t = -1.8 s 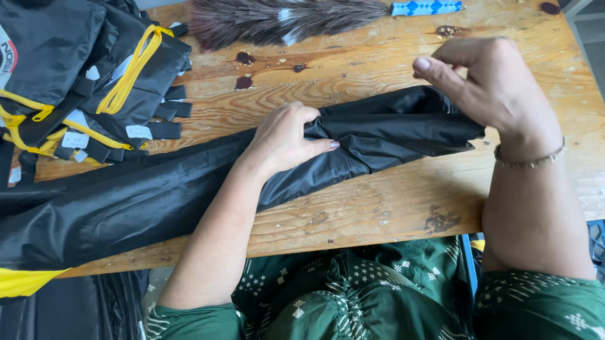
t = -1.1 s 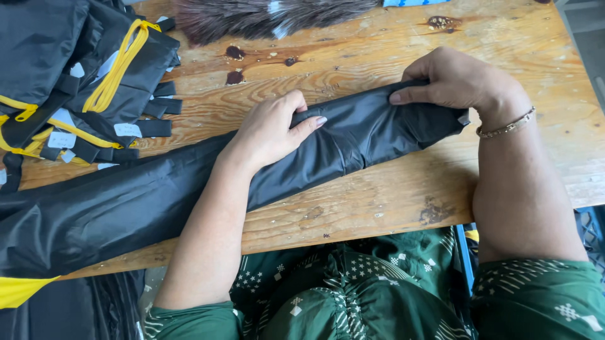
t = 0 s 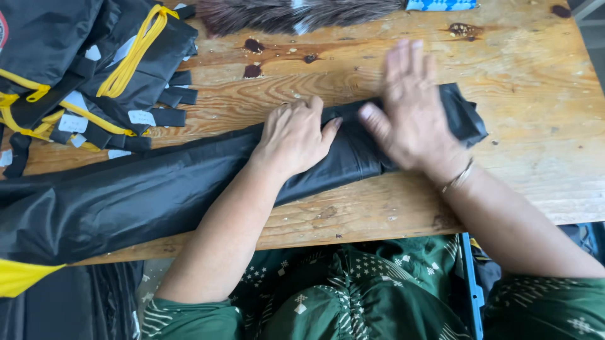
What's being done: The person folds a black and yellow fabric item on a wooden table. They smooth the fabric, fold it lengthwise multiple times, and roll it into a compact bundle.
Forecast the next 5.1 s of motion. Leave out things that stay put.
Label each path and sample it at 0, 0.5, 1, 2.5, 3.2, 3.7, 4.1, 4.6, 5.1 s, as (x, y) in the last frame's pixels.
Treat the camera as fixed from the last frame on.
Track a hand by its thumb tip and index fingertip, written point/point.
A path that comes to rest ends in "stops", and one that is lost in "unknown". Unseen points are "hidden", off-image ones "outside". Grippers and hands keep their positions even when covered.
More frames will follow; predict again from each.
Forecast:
long black and yellow fabric garment: (213, 179) (212, 183) (212, 182) (227, 188) (229, 187) (230, 186) (246, 180) (319, 170) (317, 166)
left hand: (339, 120)/(314, 116) (338, 119)/(315, 114) (329, 122)/(315, 117) (316, 147)/(290, 112) (312, 142)/(295, 112) (317, 145)/(297, 110) (305, 146)/(285, 138) (314, 147)/(300, 148) (287, 141)/(270, 141)
right hand: (362, 110)/(390, 51) (387, 83)/(407, 49) (335, 126)/(349, 75) (327, 143)/(328, 93) (322, 136)/(324, 88) (311, 148)/(308, 93) (354, 123)/(362, 111) (321, 153)/(325, 134) (330, 133)/(338, 126)

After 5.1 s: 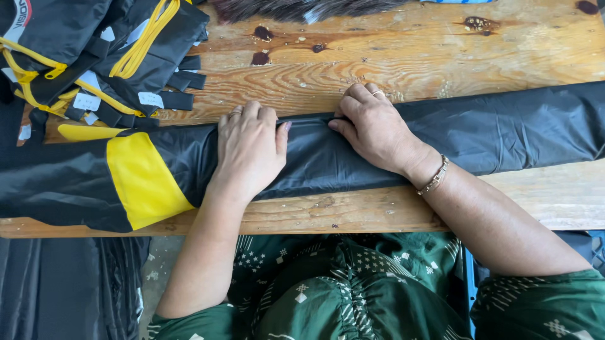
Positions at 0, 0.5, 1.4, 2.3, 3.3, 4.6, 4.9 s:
left hand: (287, 128)/(271, 128) (288, 128)/(283, 122) (291, 127)/(282, 126) (339, 176)/(307, 128) (338, 177)/(308, 129) (337, 172)/(308, 124) (340, 177)/(307, 115)
right hand: (331, 123)/(340, 117) (349, 121)/(358, 111) (310, 158)/(303, 124) (328, 149)/(327, 116) (321, 155)/(324, 111) (331, 140)/(357, 113) (335, 141)/(368, 124)

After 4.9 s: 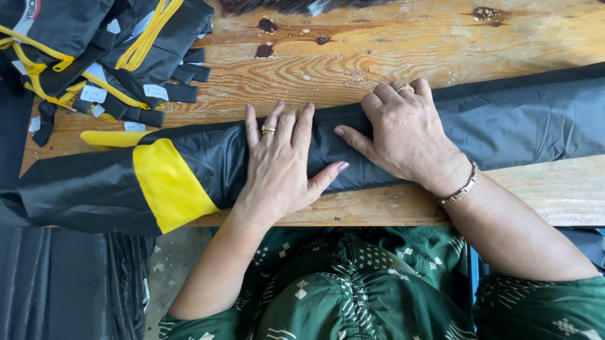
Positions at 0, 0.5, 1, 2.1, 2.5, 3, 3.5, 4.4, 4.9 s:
long black and yellow fabric garment: (326, 151) (329, 151) (325, 151) (318, 156) (311, 148) (305, 134) (305, 134) (295, 138) (294, 135)
left hand: (342, 168)/(309, 105) (276, 132)/(271, 127) (288, 135)/(280, 123) (287, 244)/(305, 201) (272, 221)/(271, 226) (233, 140)/(244, 135) (239, 135)/(232, 128) (230, 136)/(219, 136) (323, 165)/(309, 123)
right hand: (338, 131)/(372, 114) (344, 118)/(365, 109) (342, 115)/(361, 101) (395, 255)/(368, 205) (407, 206)/(374, 184) (366, 138)/(388, 142) (363, 109)/(382, 118) (318, 128)/(342, 117) (322, 131)/(341, 108)

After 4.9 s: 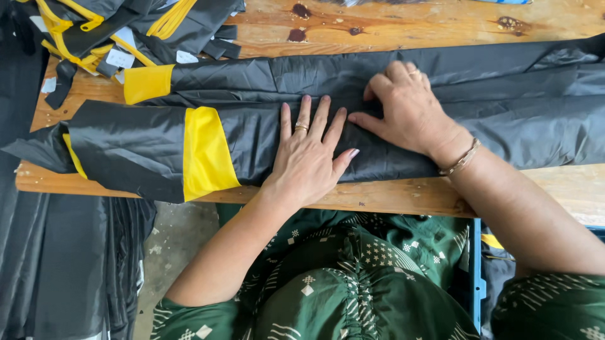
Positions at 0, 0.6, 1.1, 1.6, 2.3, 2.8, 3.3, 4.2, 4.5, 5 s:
long black and yellow fabric garment: (326, 121) (318, 124) (319, 142) (330, 143) (324, 141) (306, 140) (306, 145) (309, 147) (317, 149) (329, 146)
left hand: (355, 151)/(343, 109) (353, 156)/(343, 116) (353, 156)/(348, 125) (333, 161)/(326, 150) (276, 133)/(279, 129) (272, 133)/(273, 133) (272, 131)/(263, 115) (255, 135)/(255, 117) (262, 151)/(263, 142) (317, 161)/(332, 119)
right hand: (352, 119)/(373, 99) (370, 75)/(383, 52) (393, 106)/(399, 126) (382, 149)/(383, 154) (382, 153)/(386, 153) (322, 133)/(312, 106) (325, 140)/(316, 117) (305, 155)/(302, 147) (293, 192)/(314, 144) (313, 173)/(327, 156)

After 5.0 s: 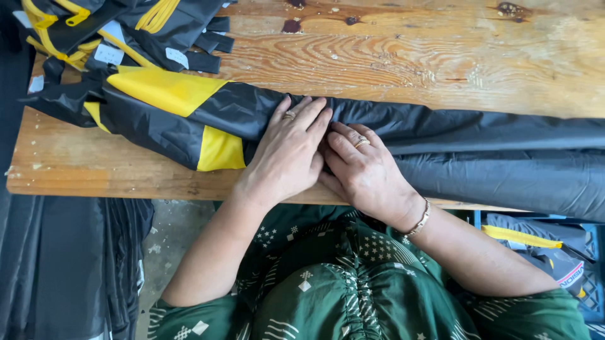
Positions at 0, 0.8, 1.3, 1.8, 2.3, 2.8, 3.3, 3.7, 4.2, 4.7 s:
long black and yellow fabric garment: (326, 140) (336, 137) (340, 142) (335, 143) (341, 144) (351, 146) (368, 144) (376, 145) stops
left hand: (315, 156)/(329, 112) (336, 152)/(345, 125) (331, 156)/(338, 133) (324, 156)/(333, 136) (327, 167)/(328, 120) (397, 133)/(390, 94) (396, 144)/(395, 95) (396, 151)/(397, 96) (398, 155)/(397, 95) (398, 158)/(395, 96)
right hand: (311, 169)/(324, 151) (365, 190)/(373, 150) (405, 157)/(413, 151) (438, 146)/(457, 136) (433, 163)/(440, 161) (435, 159)/(441, 160) (426, 165)/(480, 109) (394, 174)/(432, 117) (444, 157)/(507, 121) (452, 149)/(502, 112)

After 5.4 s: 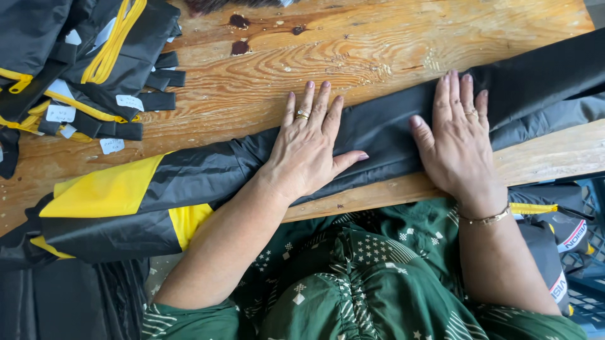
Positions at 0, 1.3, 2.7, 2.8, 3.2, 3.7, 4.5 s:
long black and yellow fabric garment: (336, 153) (326, 160) (362, 124) stops
left hand: (367, 156)/(340, 96) (346, 166)/(303, 109) (258, 147)/(262, 117) (251, 136)/(253, 140) (299, 175)/(278, 162) (260, 157)/(255, 147) (251, 155)/(238, 155)
right hand: (413, 121)/(444, 77) (405, 136)/(432, 88) (325, 169)/(334, 115) (326, 168)/(336, 118) (309, 152)/(281, 113) (290, 150)/(287, 125) (286, 152)/(277, 124)

